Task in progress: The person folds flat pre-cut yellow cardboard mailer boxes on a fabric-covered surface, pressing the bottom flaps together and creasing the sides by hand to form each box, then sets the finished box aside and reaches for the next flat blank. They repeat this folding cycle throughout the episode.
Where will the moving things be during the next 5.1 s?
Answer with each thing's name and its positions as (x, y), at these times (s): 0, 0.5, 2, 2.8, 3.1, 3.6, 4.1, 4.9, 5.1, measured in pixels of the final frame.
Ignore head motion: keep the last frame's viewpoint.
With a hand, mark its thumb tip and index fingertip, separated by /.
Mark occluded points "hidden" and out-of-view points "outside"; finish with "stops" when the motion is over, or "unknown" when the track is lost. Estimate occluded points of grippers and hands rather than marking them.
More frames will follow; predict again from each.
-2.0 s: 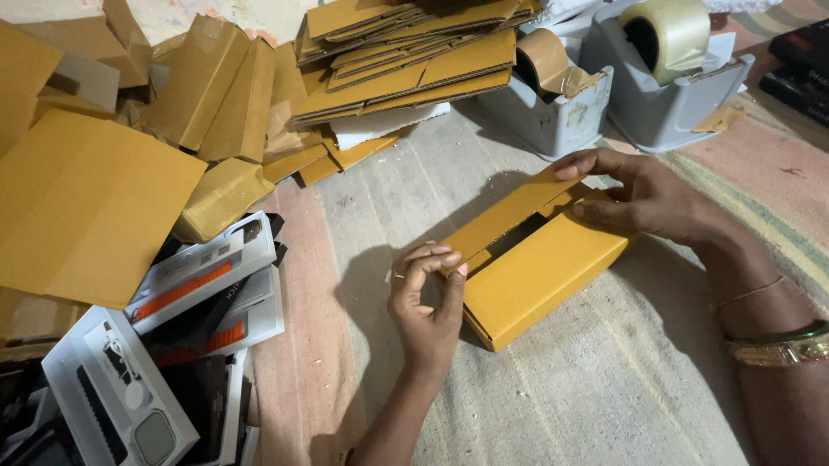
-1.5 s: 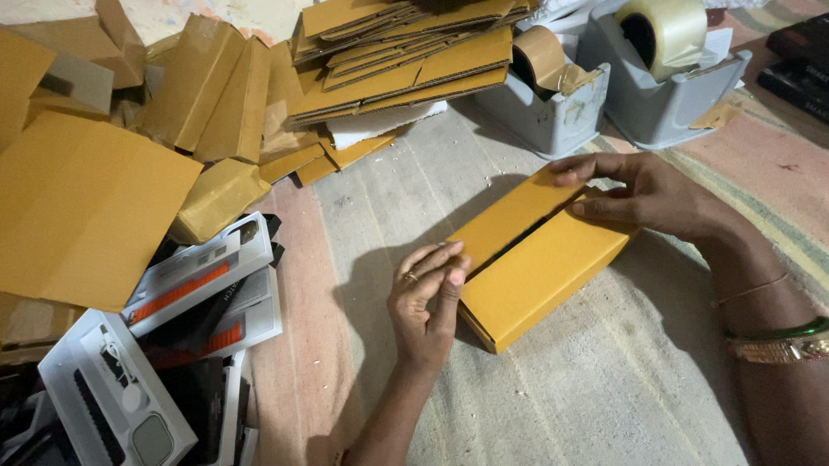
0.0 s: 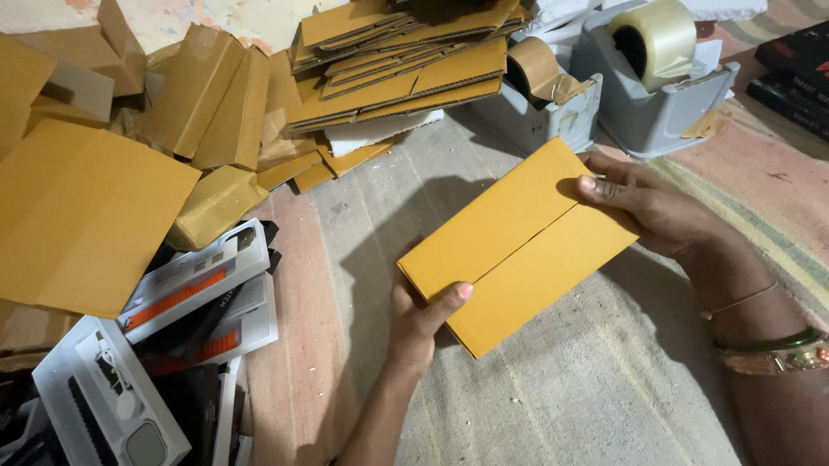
shallow yellow cardboard box: (518, 246) (516, 249) (491, 237) (477, 238) (471, 237) (505, 225) (496, 233) stops
left hand: (464, 286)/(426, 238) (467, 288)/(438, 252) (426, 273)/(412, 238) (601, 256)/(538, 134) (590, 260)/(521, 143) (520, 293)/(443, 184) (470, 269)/(362, 210) (439, 256)/(390, 221) (444, 259)/(422, 223)
right hand: (582, 180)/(559, 164) (568, 175)/(554, 179) (554, 180)/(531, 167) (563, 173)/(536, 168) (558, 176)/(534, 178) (558, 172)/(537, 180) (559, 170)/(537, 178) (553, 177)/(541, 163) (556, 174)/(544, 161)

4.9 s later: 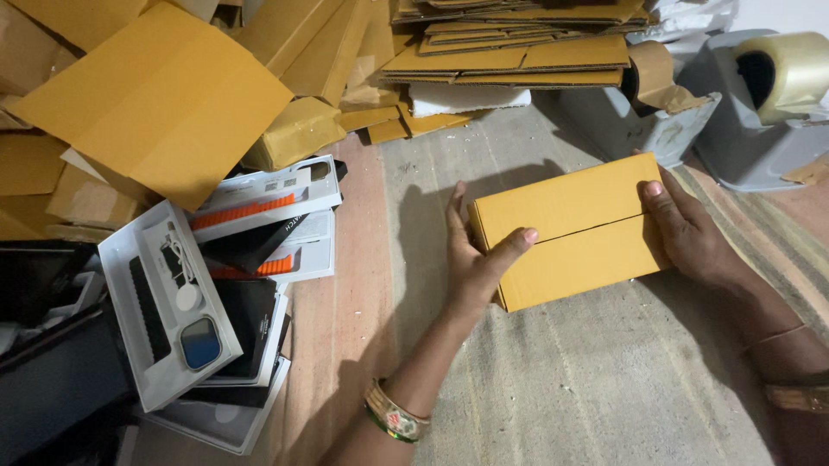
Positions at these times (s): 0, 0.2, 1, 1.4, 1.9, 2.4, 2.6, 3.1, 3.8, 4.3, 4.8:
shallow yellow cardboard box: (573, 232) (571, 230) (554, 235) (568, 231) (575, 228) (551, 230) (545, 234) (585, 224) (572, 227) (559, 234) (580, 223)
left hand: (528, 235)/(470, 193) (531, 239)/(501, 202) (521, 234)/(490, 206) (526, 236)/(493, 207) (551, 246)/(449, 170) (668, 276)/(651, 143) (663, 276)/(636, 152) (606, 280)/(570, 165) (552, 287)/(471, 182) (520, 243)/(508, 224) (506, 234)/(499, 225)
right hand: (653, 187)/(635, 171) (657, 184)/(637, 171) (545, 222)/(529, 173) (631, 173)/(640, 130) (648, 160)/(617, 159) (663, 167)/(633, 146) (652, 166)/(621, 153) (646, 166)/(612, 167) (651, 166)/(615, 166) (640, 170)/(630, 149) (510, 283)/(509, 197)

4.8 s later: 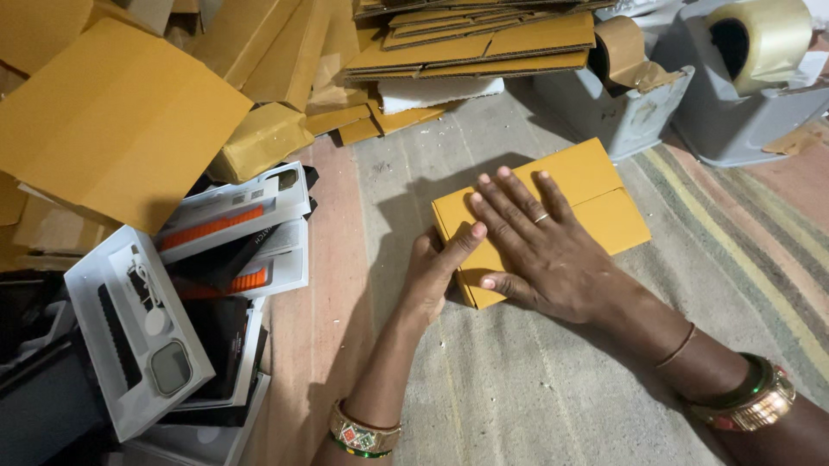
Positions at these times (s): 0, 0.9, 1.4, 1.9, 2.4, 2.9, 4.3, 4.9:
shallow yellow cardboard box: (551, 214) (532, 224) (586, 244) (570, 213) (534, 213) (536, 217) (522, 219) (522, 222)
left hand: (476, 231)/(473, 219) (484, 235)/(469, 218) (548, 286)/(568, 271) (530, 321)/(536, 246) (625, 289)/(573, 169) (630, 262)/(567, 140) (475, 230)/(455, 207) (475, 229)/(452, 205)
right hand: (480, 282)/(476, 193) (598, 164)/(607, 130) (689, 121)/(615, 152) (628, 162)/(607, 156) (612, 166)/(591, 153) (608, 171)/(590, 156) (520, 237)/(530, 171) (540, 212)/(560, 144)

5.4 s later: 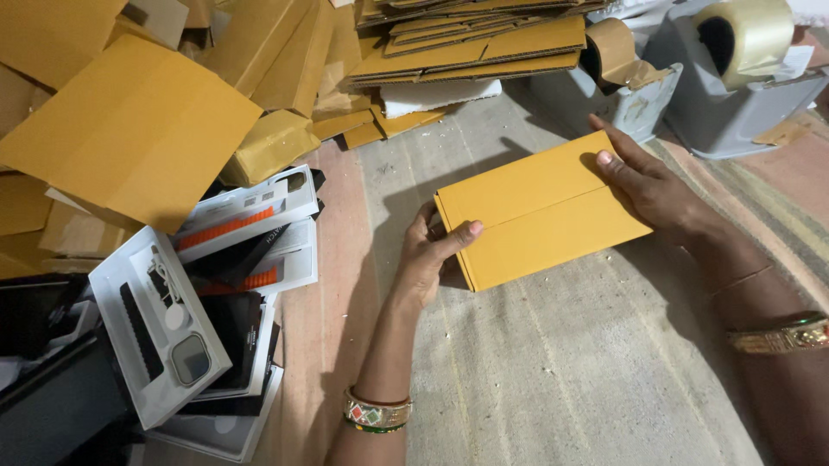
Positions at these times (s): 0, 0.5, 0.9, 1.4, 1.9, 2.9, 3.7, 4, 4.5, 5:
shallow yellow cardboard box: (539, 210) (287, 20) hidden hidden hidden hidden hidden hidden hidden hidden
deep yellow cardboard box: hidden hidden hidden hidden (490, 49) (583, 137) (587, 200) (571, 211) (558, 200) (511, 200)
left hand: (475, 230)/(454, 200) (205, 119)/(226, 90) (260, 108)/(214, 80) (484, 105)/(478, 112) (501, 28)/(498, 38) (495, 163)/(509, 110) (546, 218)/(527, 215) (506, 209)/(505, 232) (487, 258)/(460, 190) (434, 203)/(436, 164)
right hand: (604, 153)/(594, 123) (652, 121)/(595, 142) (618, 147)/(592, 152) (595, 167)/(573, 171) (592, 168)/(572, 180) (716, 102)/(653, 93) (684, 122)/(641, 114) (717, 112)/(636, 121) (712, 120)/(634, 130) (621, 161)/(633, 98)

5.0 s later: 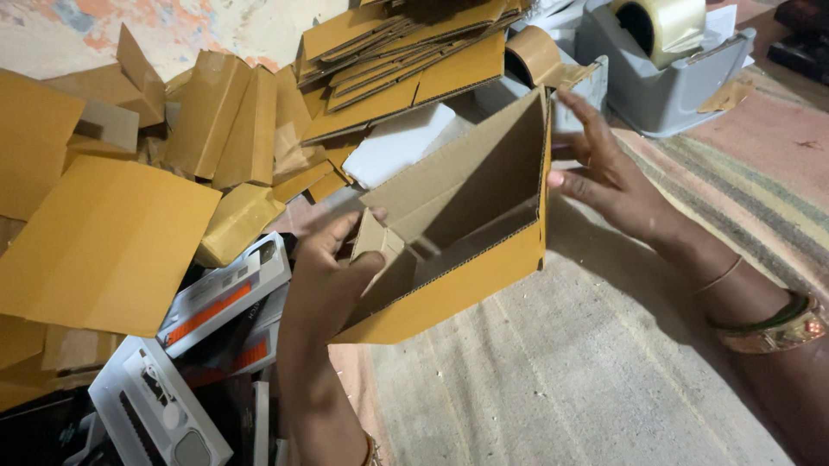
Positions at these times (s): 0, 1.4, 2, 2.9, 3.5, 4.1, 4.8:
deep yellow cardboard box: (460, 233) (491, 227) (494, 225) (490, 228) (486, 230) (492, 231) (494, 232)
left hand: (385, 253)/(383, 212) (364, 200)/(350, 200) (425, 247)/(448, 244) (397, 268)/(410, 258) (408, 266)/(341, 169) (408, 266)/(400, 235) (412, 263)/(408, 219)
right hand: (552, 175)/(554, 108) (617, 171)/(544, 175) (584, 191)/(543, 185) (580, 155)/(560, 156) (571, 180)/(549, 121) (563, 175)/(536, 147) (561, 173)/(540, 160)

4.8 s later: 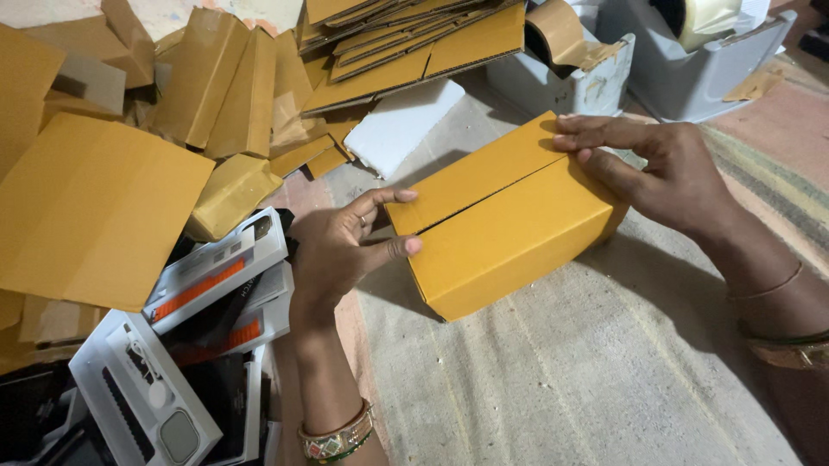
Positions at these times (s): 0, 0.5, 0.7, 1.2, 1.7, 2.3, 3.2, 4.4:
left hand: (419, 245)/(416, 198) (418, 241)/(423, 224) (417, 237)/(423, 222) (421, 239)/(421, 218) (419, 239)/(418, 218) (420, 239)/(418, 218) (410, 260)/(413, 216) (646, 265)/(560, 129)
right hand: (583, 155)/(561, 141) (580, 159)/(566, 154) (584, 154)/(569, 147) (590, 148)/(584, 145) (586, 154)/(589, 139) (588, 152)/(590, 148) (582, 151)/(579, 148) (583, 155)/(582, 155)

